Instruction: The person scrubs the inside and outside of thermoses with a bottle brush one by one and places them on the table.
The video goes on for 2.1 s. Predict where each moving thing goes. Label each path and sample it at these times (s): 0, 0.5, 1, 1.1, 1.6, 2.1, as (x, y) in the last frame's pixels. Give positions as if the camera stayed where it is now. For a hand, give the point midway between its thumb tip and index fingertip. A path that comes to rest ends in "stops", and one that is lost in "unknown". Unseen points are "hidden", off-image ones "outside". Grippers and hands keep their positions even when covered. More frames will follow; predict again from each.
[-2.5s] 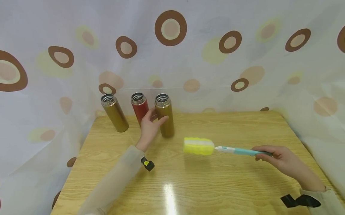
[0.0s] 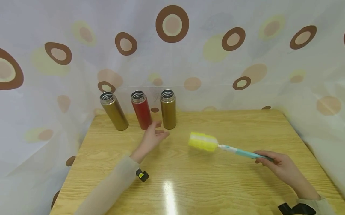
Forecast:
bottle brush with yellow sponge and teal handle: (227, 148) (239, 142) (258, 139) (262, 140) (277, 143) (273, 146)
left hand: (170, 126) (167, 138) (163, 140) stops
right hand: (257, 154) (266, 153) (280, 155) (284, 156) (299, 161) (289, 167)

